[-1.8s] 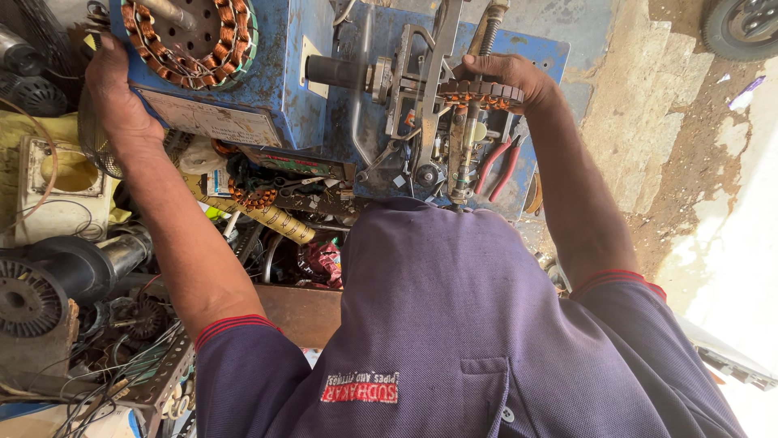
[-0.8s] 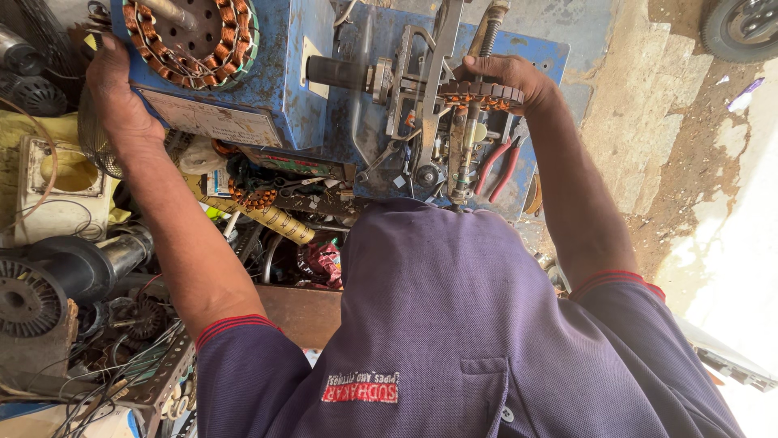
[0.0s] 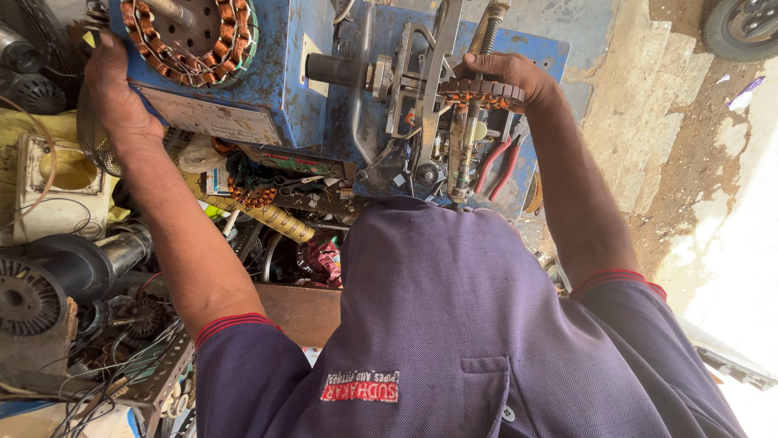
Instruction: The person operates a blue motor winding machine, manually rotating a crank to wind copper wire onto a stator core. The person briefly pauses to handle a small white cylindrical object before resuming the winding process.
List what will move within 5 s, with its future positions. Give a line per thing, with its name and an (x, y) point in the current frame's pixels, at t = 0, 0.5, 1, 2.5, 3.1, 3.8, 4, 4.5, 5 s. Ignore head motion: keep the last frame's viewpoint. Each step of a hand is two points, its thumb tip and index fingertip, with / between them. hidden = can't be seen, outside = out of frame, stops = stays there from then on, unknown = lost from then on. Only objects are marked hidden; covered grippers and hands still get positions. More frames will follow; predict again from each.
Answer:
copper-wound stator core with gray slotted rim: (481, 94) (481, 94) (482, 95) (479, 95) (455, 82) (501, 90) (510, 92) (524, 100) (524, 99)
left hand: (108, 49)/(134, 32) (109, 52)/(134, 29) (110, 52)/(135, 35) (107, 57)/(129, 47) (142, 33)/(106, 17) (460, 105)/(460, 91) (474, 91)/(471, 85) (521, 58)/(507, 57) (502, 119)/(494, 123)
right hand: (470, 57)/(455, 76) (470, 59)/(456, 76) (469, 59)/(455, 77) (471, 58)/(455, 77) (450, 105)/(476, 74) (480, 104)/(478, 92) (492, 106)/(497, 82) (506, 121)/(524, 88) (511, 118)/(522, 90)

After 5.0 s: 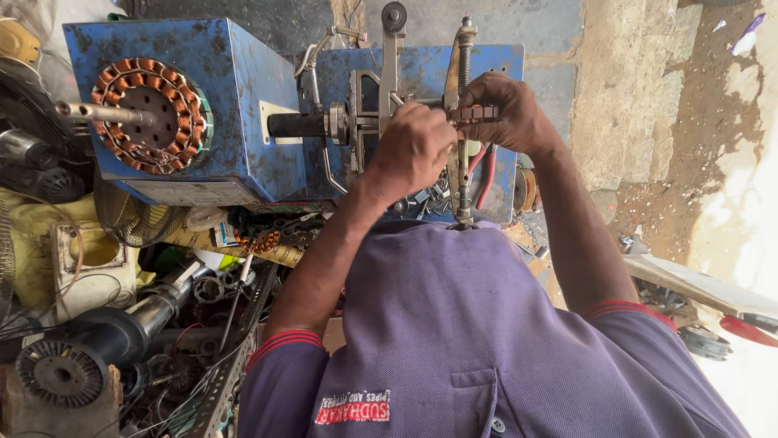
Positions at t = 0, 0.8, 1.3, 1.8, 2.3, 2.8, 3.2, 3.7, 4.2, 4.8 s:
copper-wound stator core with gray slotted rim: (467, 116) (471, 117) (467, 117) (456, 116) (442, 114) (457, 121) (452, 105) stops
left hand: (450, 139)/(443, 144) (455, 84)/(437, 83) (451, 67)/(437, 72) (385, 115)/(389, 85) (381, 120)/(387, 104) (384, 85)/(354, 57) (386, 182)/(387, 189) (379, 187)/(384, 172) (332, 156)/(309, 118) (377, 215)/(376, 206)
right hand: (457, 136)/(464, 107) (484, 129)/(495, 84) (506, 115)/(472, 109) (501, 113)/(469, 106) (481, 111)/(448, 107) (440, 104)/(427, 107) (433, 86)/(422, 104) (433, 86)/(420, 101) (432, 85)/(422, 105) (438, 88)/(422, 100)

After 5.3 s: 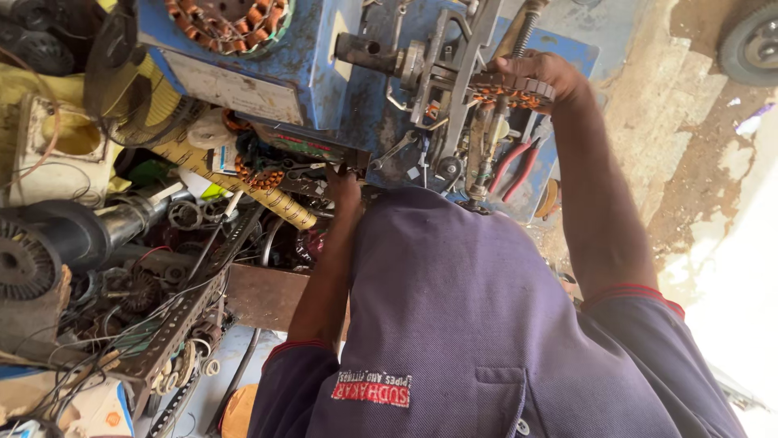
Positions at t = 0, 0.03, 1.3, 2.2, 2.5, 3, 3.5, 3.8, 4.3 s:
left hand: (351, 166)/(331, 151) (352, 166)/(329, 152) outside outside outside outside stops

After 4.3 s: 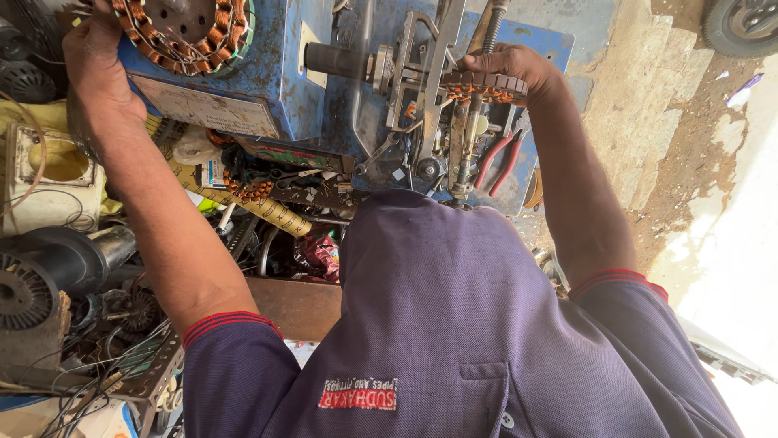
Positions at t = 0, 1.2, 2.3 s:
copper-wound stator core with gray slotted rim: (485, 86) (479, 81) (462, 91)
left hand: (99, 16)/(124, 20) (104, 22)/(121, 32) outside
right hand: (470, 58)/(453, 72) (465, 53)/(456, 73) (447, 66)/(436, 80)

